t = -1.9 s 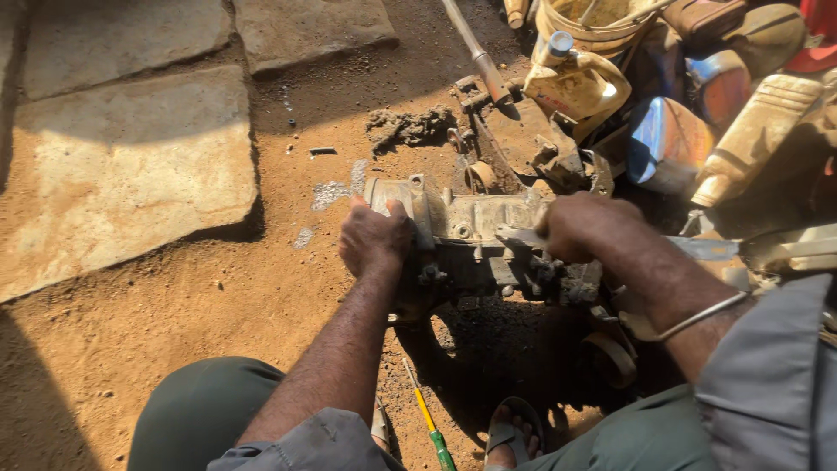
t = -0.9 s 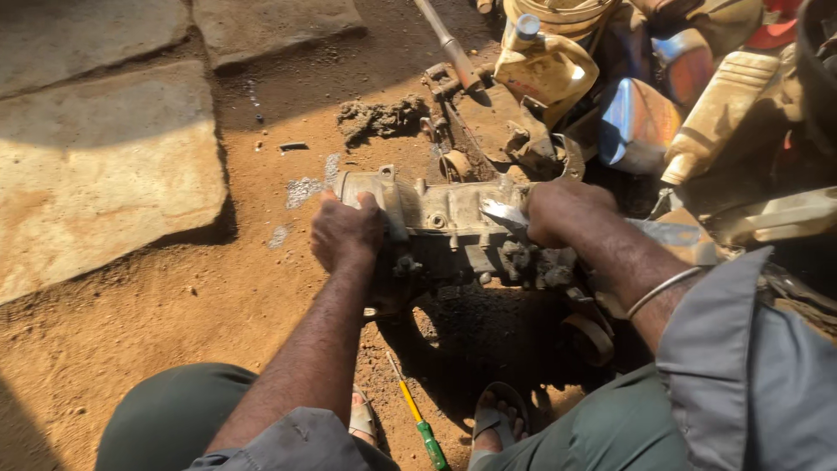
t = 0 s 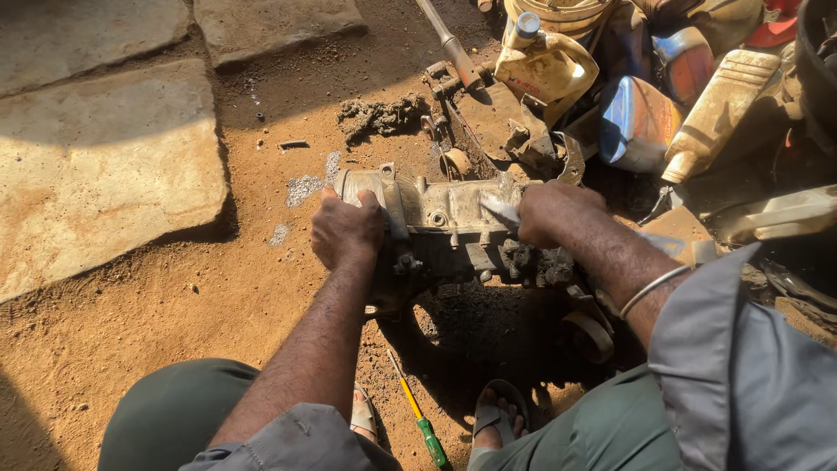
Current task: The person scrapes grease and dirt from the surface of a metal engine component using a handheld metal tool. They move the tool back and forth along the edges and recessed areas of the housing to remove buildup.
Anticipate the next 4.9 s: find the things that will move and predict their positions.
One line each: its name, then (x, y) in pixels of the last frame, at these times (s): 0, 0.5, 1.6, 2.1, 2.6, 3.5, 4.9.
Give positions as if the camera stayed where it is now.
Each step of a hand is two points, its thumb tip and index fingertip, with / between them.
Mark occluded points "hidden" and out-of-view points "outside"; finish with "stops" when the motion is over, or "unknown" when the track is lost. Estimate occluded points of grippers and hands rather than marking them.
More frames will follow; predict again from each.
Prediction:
flat metal scraper strip: (507, 211) (499, 215) (499, 219) (554, 275) (540, 309) (473, 235) (478, 241)
right hand: (529, 236)/(539, 230) (526, 229)/(532, 228) (523, 234)/(504, 227) (514, 248)/(511, 243) (511, 247)/(509, 211) (496, 264)/(502, 262) (508, 273)/(515, 268)

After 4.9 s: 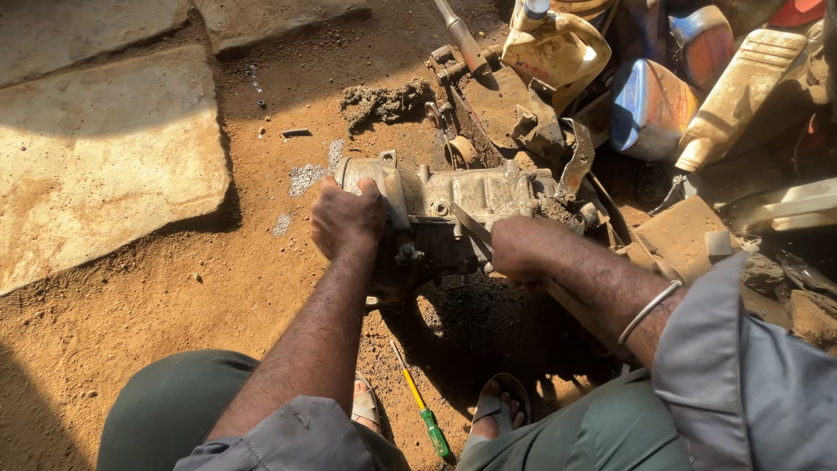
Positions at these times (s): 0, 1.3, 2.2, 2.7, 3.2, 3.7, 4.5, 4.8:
flat metal scraper strip: (481, 235) (524, 311) (532, 304) (513, 309) (523, 196) (576, 194) (641, 223) (631, 220)
right hand: (511, 268)/(519, 263) (490, 277)/(503, 280) (502, 268)/(517, 264) (482, 271)/(496, 263) (539, 208)/(541, 209) (594, 196)/(588, 191) (660, 221)/(652, 219) (647, 217)/(649, 222)

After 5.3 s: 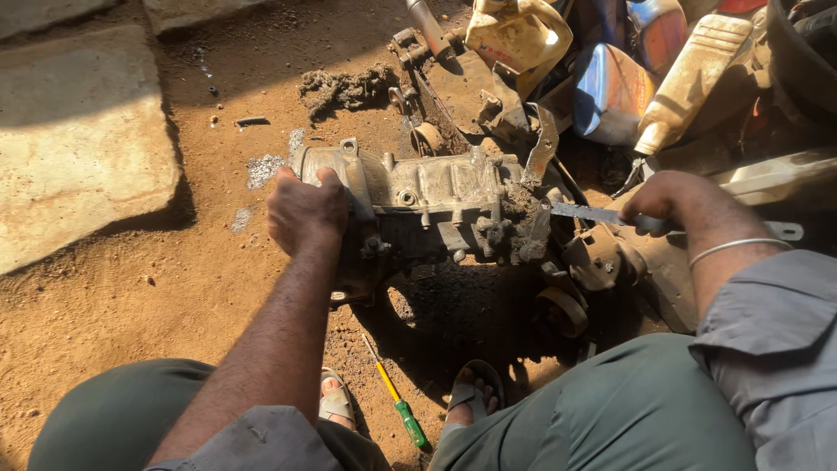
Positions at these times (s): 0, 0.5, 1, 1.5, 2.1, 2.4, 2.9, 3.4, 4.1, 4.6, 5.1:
flat metal scraper strip: (605, 216) (592, 215) (606, 212) (574, 222) (611, 204) (608, 210) (583, 202) (577, 206) (589, 208) (608, 203) (591, 207)
right hand: (617, 215)/(626, 228) (615, 212)/(623, 223) (619, 216)/(628, 226) (603, 214)/(607, 221) (621, 213)/(629, 220) (616, 207)/(619, 213) (607, 204)/(605, 205) (598, 203)/(594, 205) (613, 208)/(606, 206) (619, 203)/(610, 201) (616, 211)/(604, 204)

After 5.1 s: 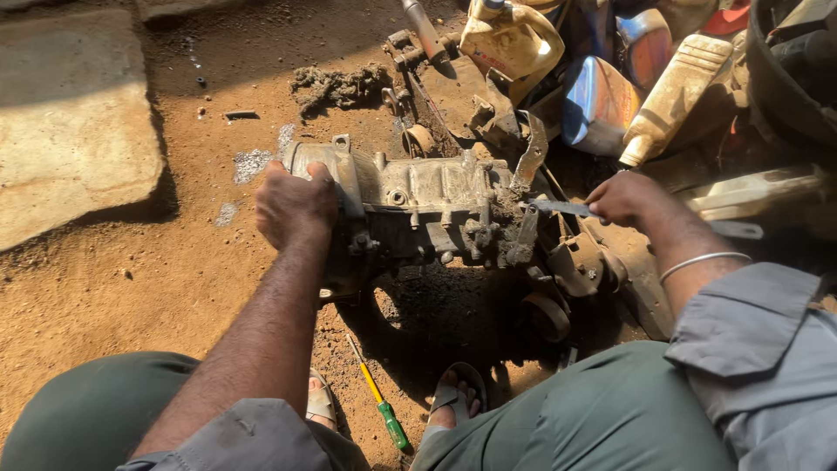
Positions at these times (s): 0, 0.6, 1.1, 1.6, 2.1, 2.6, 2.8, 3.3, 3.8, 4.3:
flat metal scraper strip: (578, 209) (569, 208) (589, 201) (569, 207) (567, 209) (565, 209) (572, 206) (571, 205) (558, 210) (546, 200)
right hand: (603, 214)/(591, 207) (586, 208)/(580, 207) (594, 206)/(586, 203) (589, 200)/(580, 198) (575, 210)/(577, 206) (582, 209)/(575, 202) (582, 207)/(577, 201) (575, 206)/(568, 195) (580, 208)/(571, 198) (561, 200)/(564, 197)

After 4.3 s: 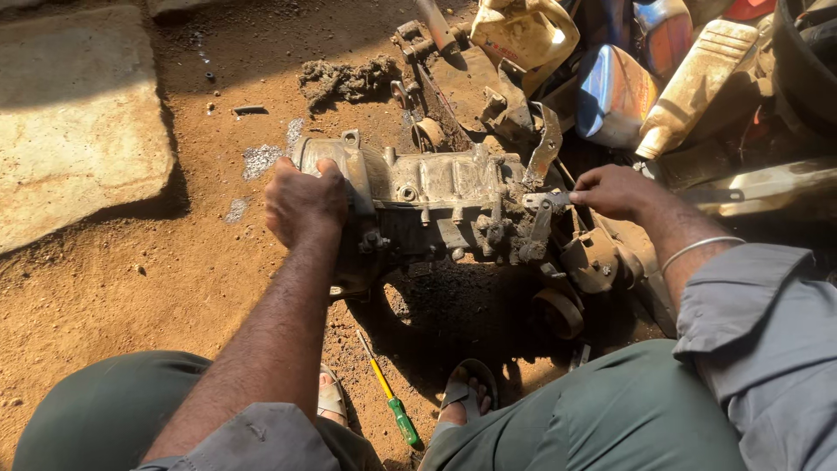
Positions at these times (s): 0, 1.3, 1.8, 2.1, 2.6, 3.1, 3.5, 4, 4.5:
flat metal scraper strip: (560, 199) (563, 169) (569, 154) (560, 158) (569, 165) (612, 169) (560, 168) (615, 174) (556, 183)
right hand: (575, 199)/(579, 196) (578, 180)/(577, 181) (584, 175)/(579, 161) (575, 180)/(572, 156) (581, 190)/(577, 167) (617, 188)/(620, 168) (569, 190)/(571, 165) (620, 189)/(632, 176) (568, 196)/(564, 181)

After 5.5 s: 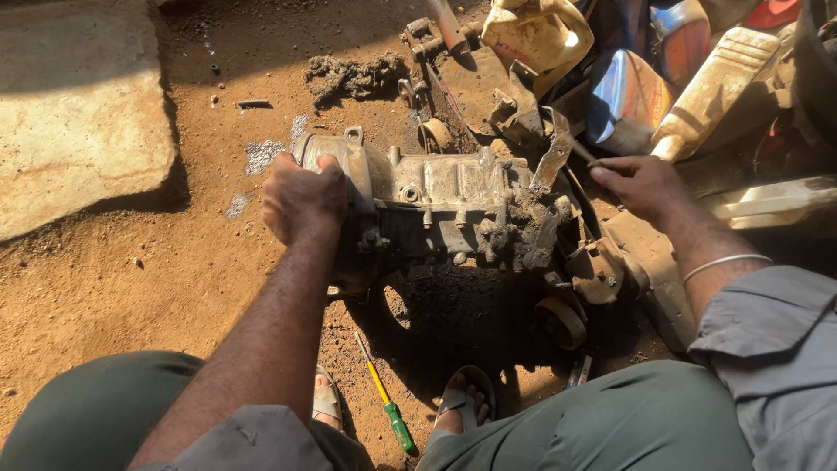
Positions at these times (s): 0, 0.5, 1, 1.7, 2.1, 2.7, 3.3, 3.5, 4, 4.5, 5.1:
flat metal scraper strip: (583, 153) (596, 192) (588, 206) (582, 203) (555, 210) (572, 204) (563, 206) (562, 209) (560, 207) (570, 206) (560, 209)
right hand: (594, 179)/(596, 174) (606, 199)/(615, 191) (599, 210)/(611, 197) (583, 213)/(595, 205) (569, 214)/(579, 205) (571, 212)/(583, 205) (572, 215)/(586, 209) (568, 214)/(585, 205) (569, 212)/(586, 214) (572, 211)/(593, 219) (569, 213)/(589, 221)

